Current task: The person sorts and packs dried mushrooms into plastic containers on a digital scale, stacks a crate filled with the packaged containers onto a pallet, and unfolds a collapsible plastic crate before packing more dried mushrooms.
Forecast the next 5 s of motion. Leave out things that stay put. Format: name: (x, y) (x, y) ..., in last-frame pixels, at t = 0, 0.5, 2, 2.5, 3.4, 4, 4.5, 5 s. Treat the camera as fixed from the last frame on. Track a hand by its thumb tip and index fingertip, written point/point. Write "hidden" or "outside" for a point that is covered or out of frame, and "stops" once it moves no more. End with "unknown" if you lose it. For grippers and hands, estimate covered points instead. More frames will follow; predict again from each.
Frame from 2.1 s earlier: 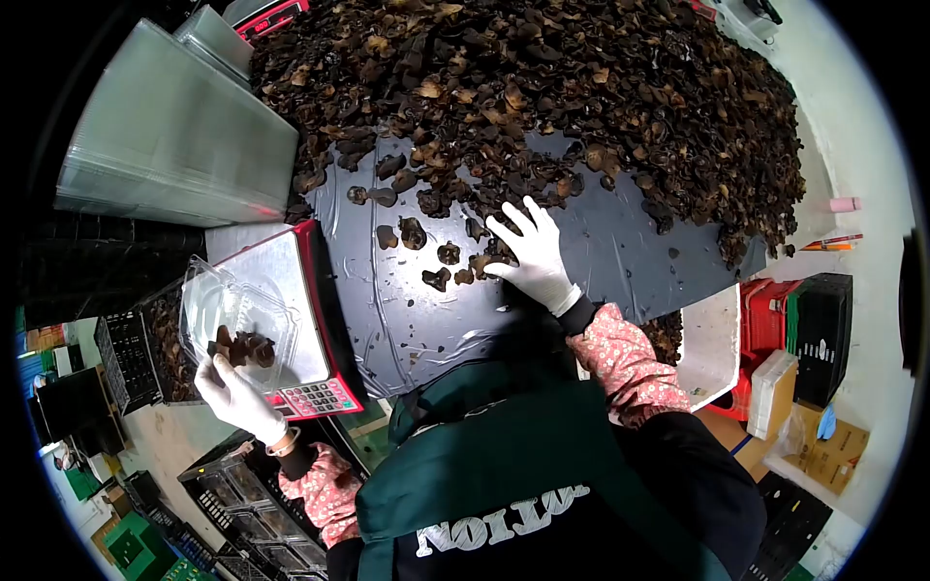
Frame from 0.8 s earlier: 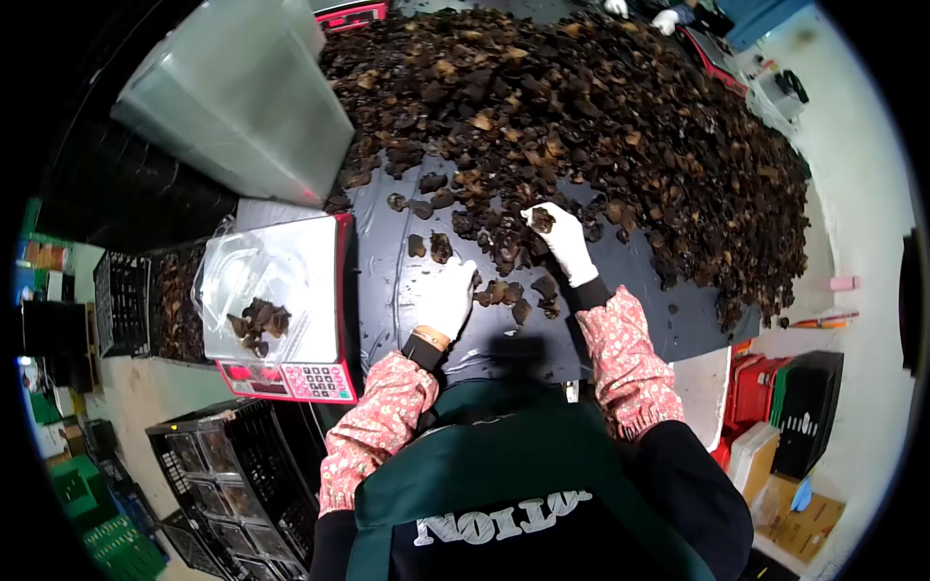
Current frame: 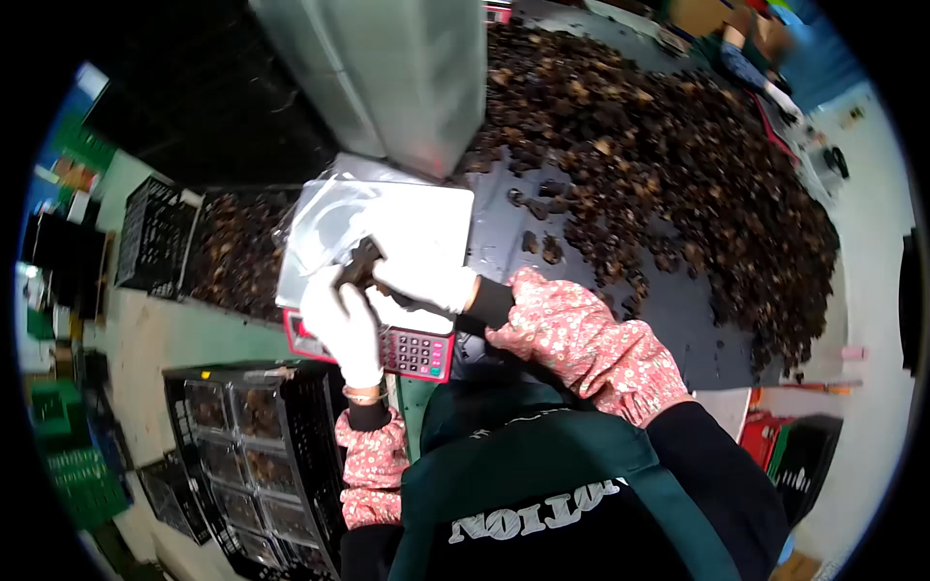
clear plastic clamshell container: (353, 254) (376, 243) (366, 248) (351, 252) (356, 246) (364, 253) stops
handful of dried mushrooms: hidden (615, 263) (416, 213) (356, 260) hidden hidden hidden hidden
brown dried mushroom piece: hidden hidden hidden hidden (326, 202) (591, 204) hidden hidden
left hand: (346, 286)/(337, 269) (375, 271)/(362, 245) (369, 296)/(356, 285) (366, 298)/(326, 267) (384, 298)/(332, 260) (377, 288)/(337, 257) (549, 290)/(555, 277) (613, 279)/(612, 250)
right hand: (380, 257)/(358, 221) (598, 276)/(622, 244) (433, 194)/(421, 200) (367, 277)/(339, 249) (330, 207)/(322, 191) (599, 197)/(586, 200) (666, 293)/(661, 290) (639, 278)/(652, 243)

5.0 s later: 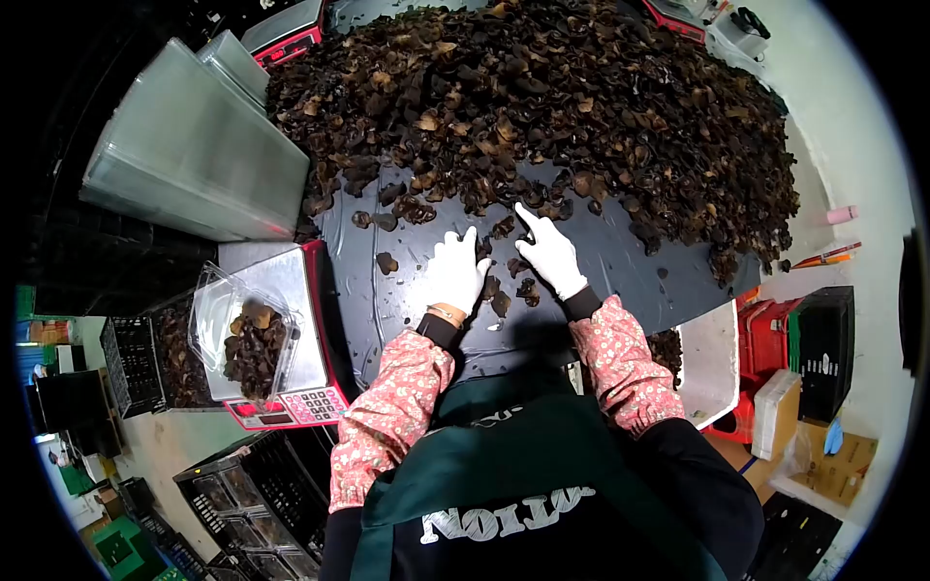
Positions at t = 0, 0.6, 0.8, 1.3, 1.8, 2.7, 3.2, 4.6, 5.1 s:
clear plastic clamshell container: (244, 337) (244, 337) (244, 337) (244, 337) (244, 337) (246, 334) (248, 346) (256, 349) (266, 332)
small bunch of dried mushrooms: hidden (551, 244) (559, 251) (425, 316) hidden hidden hidden hidden hidden
left hand: (484, 259)/(471, 230) (413, 276)/(422, 267) (426, 302)/(430, 285) (395, 298)/(386, 284) (273, 425)/(268, 413) (268, 392)/(256, 384) (263, 397)/(246, 388) (255, 413)/(251, 397) (317, 445)/(310, 426)
right hand: (517, 245)/(517, 201) (549, 233)/(539, 220) (560, 244)/(549, 227) (414, 304)/(405, 295) (345, 281)/(327, 267) (231, 287)/(230, 278) (234, 313)/(232, 295) (291, 329)/(292, 337) (241, 281)/(240, 262)

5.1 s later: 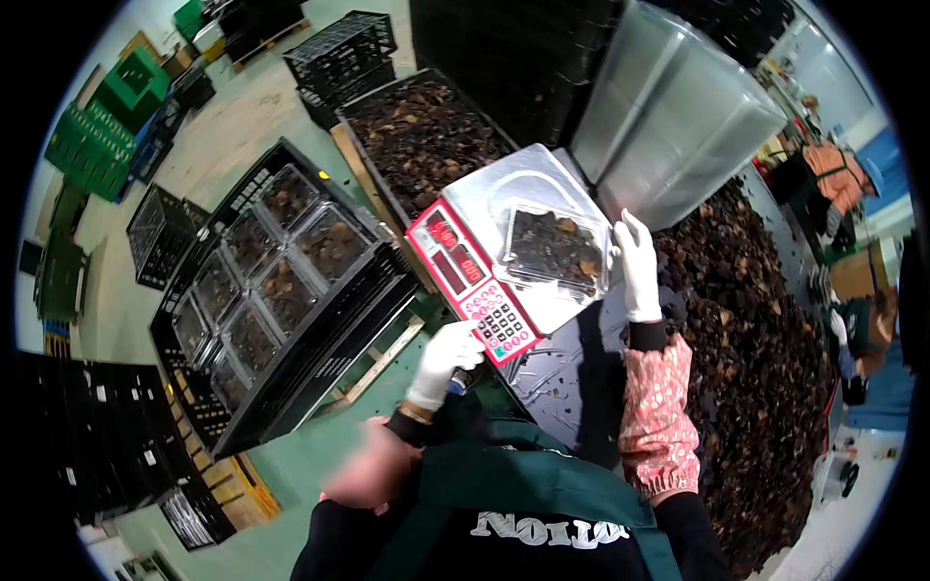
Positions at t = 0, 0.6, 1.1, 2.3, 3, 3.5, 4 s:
clear plastic clamshell container: (554, 248) (215, 324) (224, 376) (223, 420) (236, 528) (251, 580) outside
black plastic crate of packed containers: (272, 290) (272, 290) (271, 291) (273, 319) (236, 436) (226, 498) (232, 565)
left hand: (460, 337)/(473, 320) (205, 361)/(207, 346) (219, 382)/(214, 384) (189, 426)/(182, 413) unknown
right hand: (620, 226)/(624, 214) (510, 337)/(503, 324) (501, 357)/(487, 347) (308, 242)/(313, 243) unknown

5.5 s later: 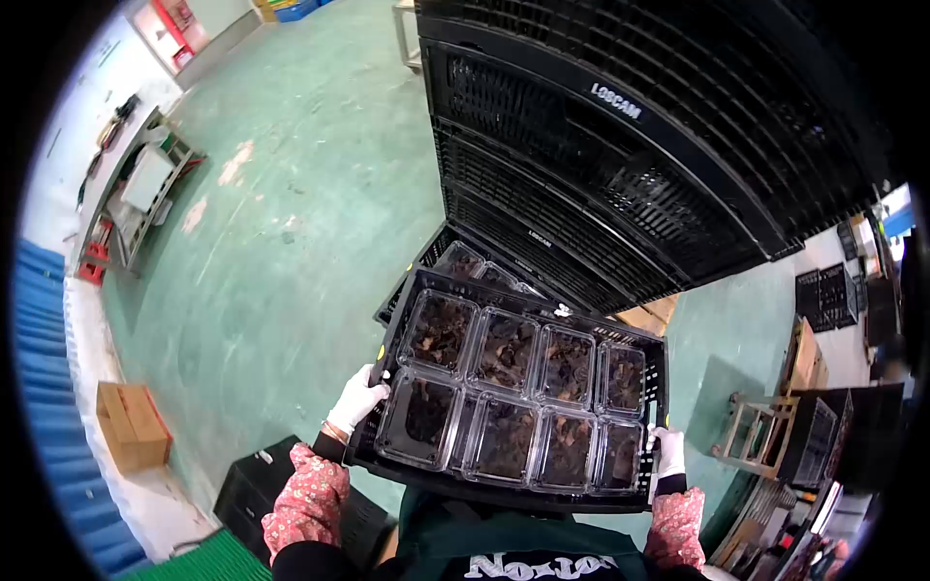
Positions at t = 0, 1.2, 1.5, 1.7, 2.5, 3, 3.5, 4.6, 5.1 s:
clear plastic clamshell container: (421, 418) (435, 321) (464, 343) (477, 352) (477, 352) (479, 352) (479, 356) hidden hidden
black plastic crate of packed containers: (516, 395) (473, 322) (475, 329) (476, 331) (458, 324) (458, 322) (455, 312) hidden hidden
left hand: (387, 385)/(387, 374) (405, 325)/(367, 340) (419, 352)/(424, 350) (429, 359)/(434, 358) (416, 368)/(418, 366) (420, 356)/(425, 356) (428, 352)/(432, 358) (705, 494)/(697, 495) (793, 497)/(796, 498)
right hand: (653, 428)/(649, 426) (569, 390)/(572, 387) (587, 402)/(588, 399) (590, 407)/(590, 405) (588, 401)/(585, 405) (583, 405)/(583, 406) (587, 405)/(584, 404) outside (681, 533)/(675, 532)

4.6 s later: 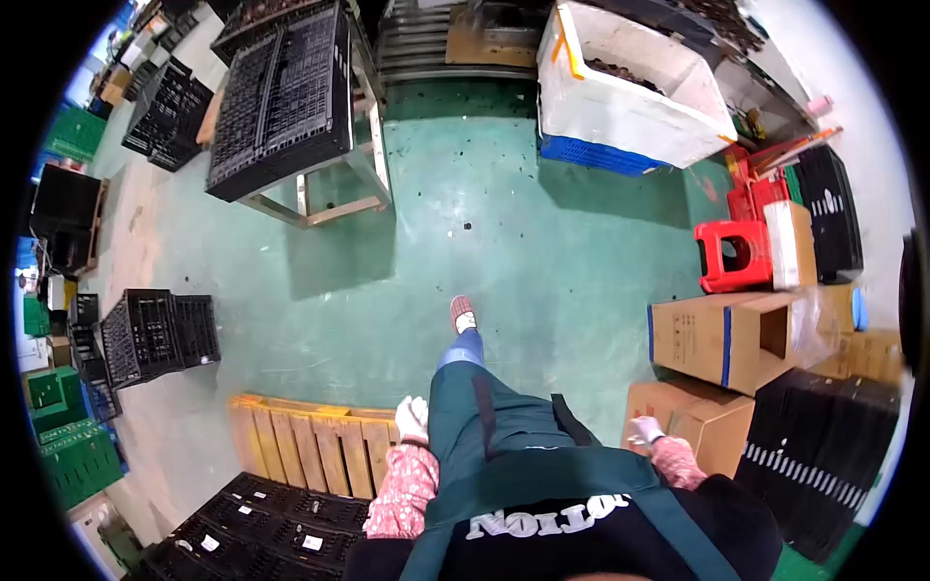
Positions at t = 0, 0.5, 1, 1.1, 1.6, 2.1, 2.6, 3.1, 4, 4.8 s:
black collapsible plastic crate: (283, 94) (283, 94) (283, 94) (283, 94) (283, 94) (283, 94) (292, 91) (295, 84) (292, 84) (283, 74)
left hand: (402, 389)/(411, 387) (306, 97)/(304, 80) (328, 115)/(319, 107) (328, 113)/(320, 106) (341, 101)/(334, 85) (352, 102)/(338, 89) (348, 102)/(336, 98) (319, 76)/(304, 75) (337, 63)/(320, 69) (297, 93)/(295, 96)
right hand: (625, 423)/(625, 432) (486, 215)/(489, 222) (465, 219)/(472, 221) (463, 219)/(468, 221) (564, 75)/(563, 73) (467, 42)/(468, 44) (283, 59)/(274, 56) (250, 69)/(248, 68) (230, 55)/(203, 56) (268, 44)/(243, 52)

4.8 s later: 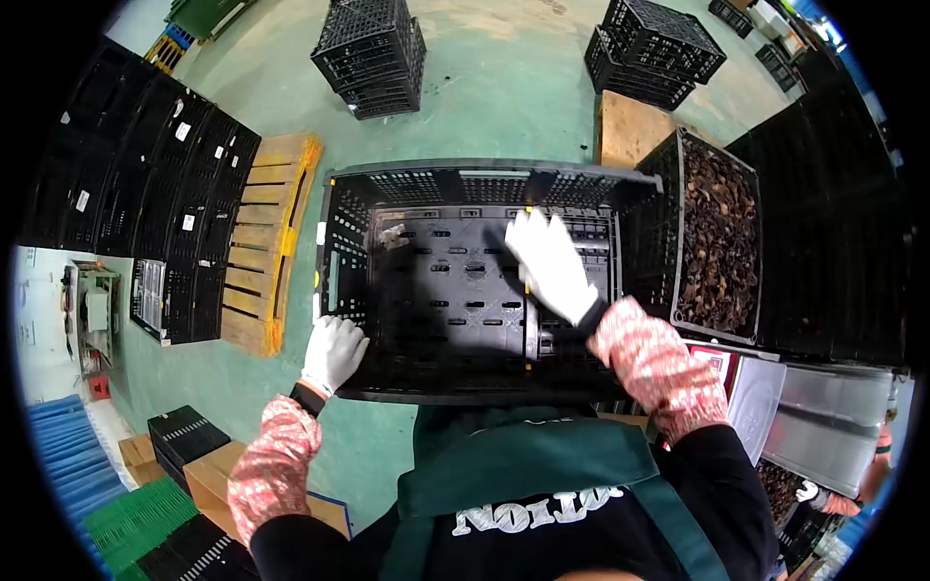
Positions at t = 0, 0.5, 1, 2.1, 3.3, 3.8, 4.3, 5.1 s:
black collapsible plastic crate: (480, 283) (477, 283) (473, 277) (481, 274) (610, 416) stops
clear plastic clamshell container: hidden hidden hidden hidden hidden (841, 484) (854, 491) (717, 530)
left hand: (365, 340)/(355, 342) (360, 338)/(351, 341) (364, 338)/(355, 336) (362, 319)/(374, 281) (757, 551)/(757, 546) (834, 506)/(839, 489) unknown
right hand: (529, 264)/(513, 225) (504, 339)/(522, 327) (523, 325)/(536, 325) (630, 286)/(633, 247) (591, 556)/(597, 553) (592, 579)/(591, 576) (610, 577)/(617, 580) (634, 576)/(633, 573)

